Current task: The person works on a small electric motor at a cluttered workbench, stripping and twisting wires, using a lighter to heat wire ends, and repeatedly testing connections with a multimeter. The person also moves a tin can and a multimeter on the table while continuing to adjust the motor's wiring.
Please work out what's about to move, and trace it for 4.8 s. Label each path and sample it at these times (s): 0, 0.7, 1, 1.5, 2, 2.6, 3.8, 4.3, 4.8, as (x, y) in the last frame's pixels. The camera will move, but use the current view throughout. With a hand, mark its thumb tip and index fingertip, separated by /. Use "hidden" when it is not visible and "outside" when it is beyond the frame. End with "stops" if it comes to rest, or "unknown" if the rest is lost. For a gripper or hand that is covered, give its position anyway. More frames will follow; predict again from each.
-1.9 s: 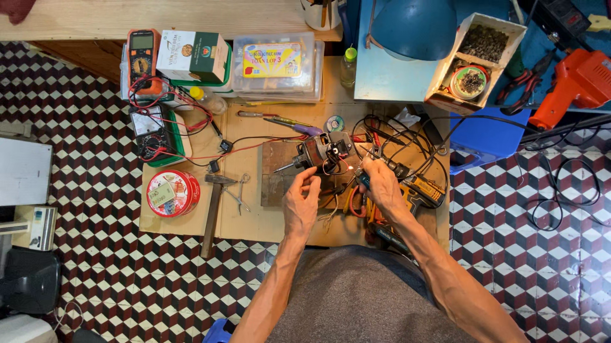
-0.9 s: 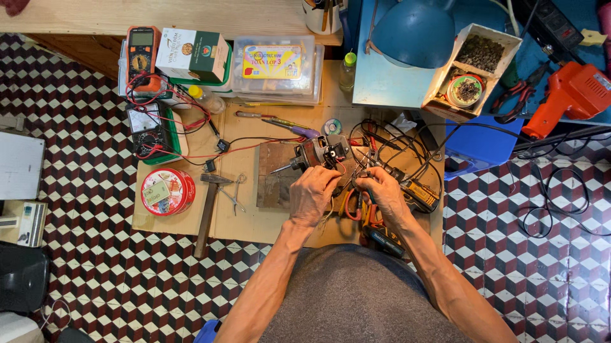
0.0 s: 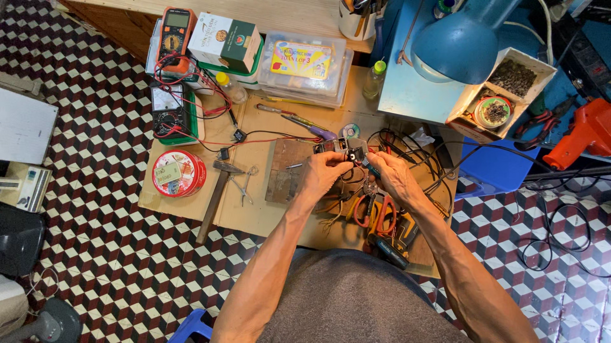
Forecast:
blue lighter: (370, 169) (360, 169) (360, 175) (357, 175) (355, 180) (355, 180) (344, 179) (334, 188) (334, 190)
left hand: (349, 164)/(346, 159) (342, 154)/(340, 156) (315, 153)/(312, 149) (338, 171)/(335, 171) (336, 172)/(338, 176) (338, 174)/(340, 177) (336, 176)/(343, 176) (337, 176)/(344, 178) (332, 177)/(339, 180)
right hand: (371, 153)/(367, 169) (368, 159)/(365, 173) (364, 161)/(368, 174) (364, 164)/(366, 176) (362, 167)/(361, 177) (366, 165)/(363, 175) (359, 168)/(345, 174) (358, 177)/(338, 177) (345, 179)/(331, 182)

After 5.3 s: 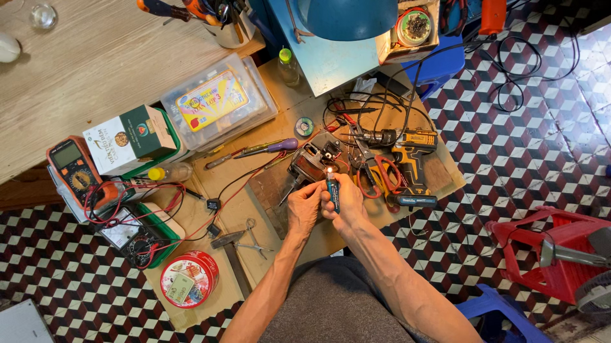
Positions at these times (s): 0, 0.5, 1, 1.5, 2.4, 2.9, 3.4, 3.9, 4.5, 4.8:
blue lighter: (333, 192) (330, 188) (331, 190) (329, 188) (344, 195) (387, 194) (394, 180) (395, 175) (386, 172) (370, 178)
left hand: (321, 186)/(326, 180) (320, 187)/(323, 181) (320, 187)/(324, 181) (319, 188)/(324, 182) (318, 189)/(322, 187) (315, 185)/(316, 183) (338, 170)/(327, 168) (332, 172)/(325, 171) (323, 170)/(318, 170) (322, 171)/(318, 172)
right hand: (336, 173)/(326, 186) (336, 168)/(324, 181) (334, 169)/(324, 182) (339, 169)/(323, 182) (353, 175)/(337, 190) (400, 174)/(381, 180) (385, 165)/(378, 170) (383, 161)/(379, 169) (376, 160)/(370, 173) (358, 159)/(362, 180)

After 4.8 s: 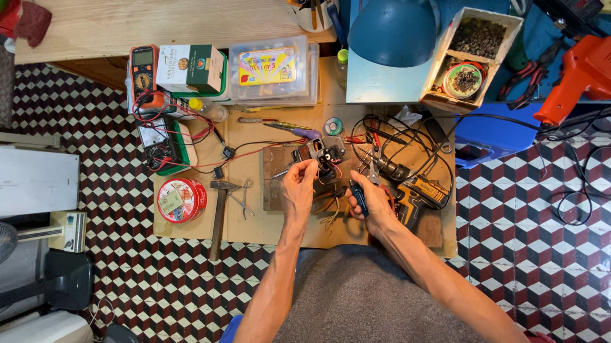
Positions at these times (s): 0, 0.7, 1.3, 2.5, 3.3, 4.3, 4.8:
blue lighter: (358, 196) (341, 190) (341, 189) (349, 191) (359, 204) (264, 132) (264, 132)
left hand: (314, 165)/(314, 165) (317, 174)/(319, 181) (315, 175)/(318, 181) (316, 177)/(320, 183) (298, 185)/(297, 178) (200, 211)/(186, 207) (200, 216)/(191, 208)
right hand: (355, 174)/(350, 194) (343, 172)/(335, 176) (341, 170)/(331, 176) (346, 170)/(341, 181) (352, 200)/(348, 203) (268, 227)/(274, 225) (250, 224)/(257, 224)

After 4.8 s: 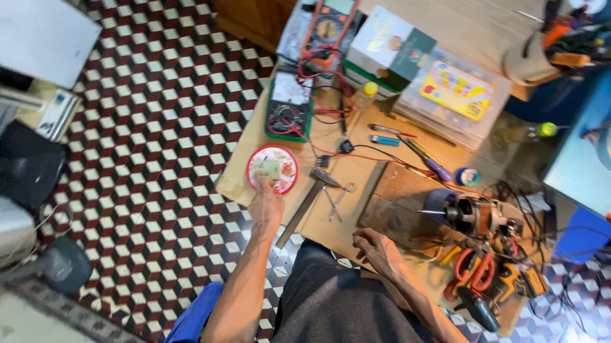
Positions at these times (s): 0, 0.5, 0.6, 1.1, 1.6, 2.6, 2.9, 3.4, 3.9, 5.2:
small electric motor with wires: (479, 216) (479, 216) (479, 216) (491, 215) (495, 216) (509, 218) (517, 225) (517, 225) (517, 225) (535, 231)
left hand: (277, 193)/(270, 179) (284, 193)/(276, 180) (288, 188)/(278, 174) (434, 210)/(429, 204) (433, 209)/(422, 213) (431, 217)/(420, 206) (439, 236)/(414, 214) (464, 265)/(442, 261) (460, 228)/(455, 215) (513, 230)/(500, 220)
right hand: (358, 239)/(355, 237) (371, 230)/(368, 230) (383, 231)/(378, 231) (414, 246)/(408, 245) (423, 261)/(414, 258) (422, 263)/(414, 261) (414, 261)/(416, 260) (384, 249)/(385, 236) (444, 270)/(443, 263) (522, 247)/(506, 245)

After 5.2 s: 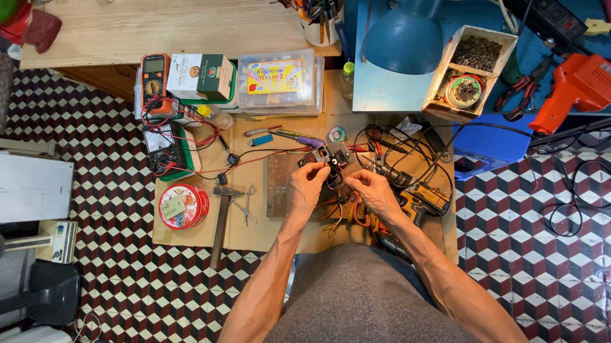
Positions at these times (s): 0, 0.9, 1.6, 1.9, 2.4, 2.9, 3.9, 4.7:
small electric motor with wires: (326, 160) (323, 161) (323, 161) (320, 162) (310, 164) (305, 164) (319, 164) (318, 164)
left hand: (327, 168)/(324, 165) (323, 170)/(322, 169) (330, 174)/(330, 176) (329, 178)/(328, 178) (327, 185)/(332, 181) (326, 183)/(328, 178) (330, 180)/(330, 180) (332, 184)/(332, 184)
right hand: (347, 177)/(346, 182) (354, 175)/(350, 179) (347, 174)/(346, 177) (343, 177)/(341, 179) (329, 183)/(331, 171) (329, 185)/(325, 174) (345, 175)/(341, 172) (343, 174)/(344, 172)

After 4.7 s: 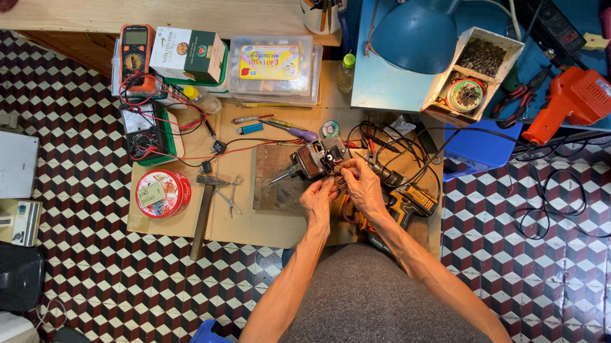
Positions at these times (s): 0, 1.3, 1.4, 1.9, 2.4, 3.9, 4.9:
left hand: (330, 180)/(330, 179) (327, 172)/(337, 183) (328, 171)/(336, 182) (329, 173)/(334, 175) (331, 173)/(333, 179) (333, 174)/(333, 175) (329, 182)/(314, 141)
right hand: (345, 170)/(345, 168) (350, 191)/(337, 170) (346, 187)/(338, 173) (342, 171)/(337, 168) (341, 171)/(337, 169) (342, 172)/(342, 164) (371, 206)/(372, 195)

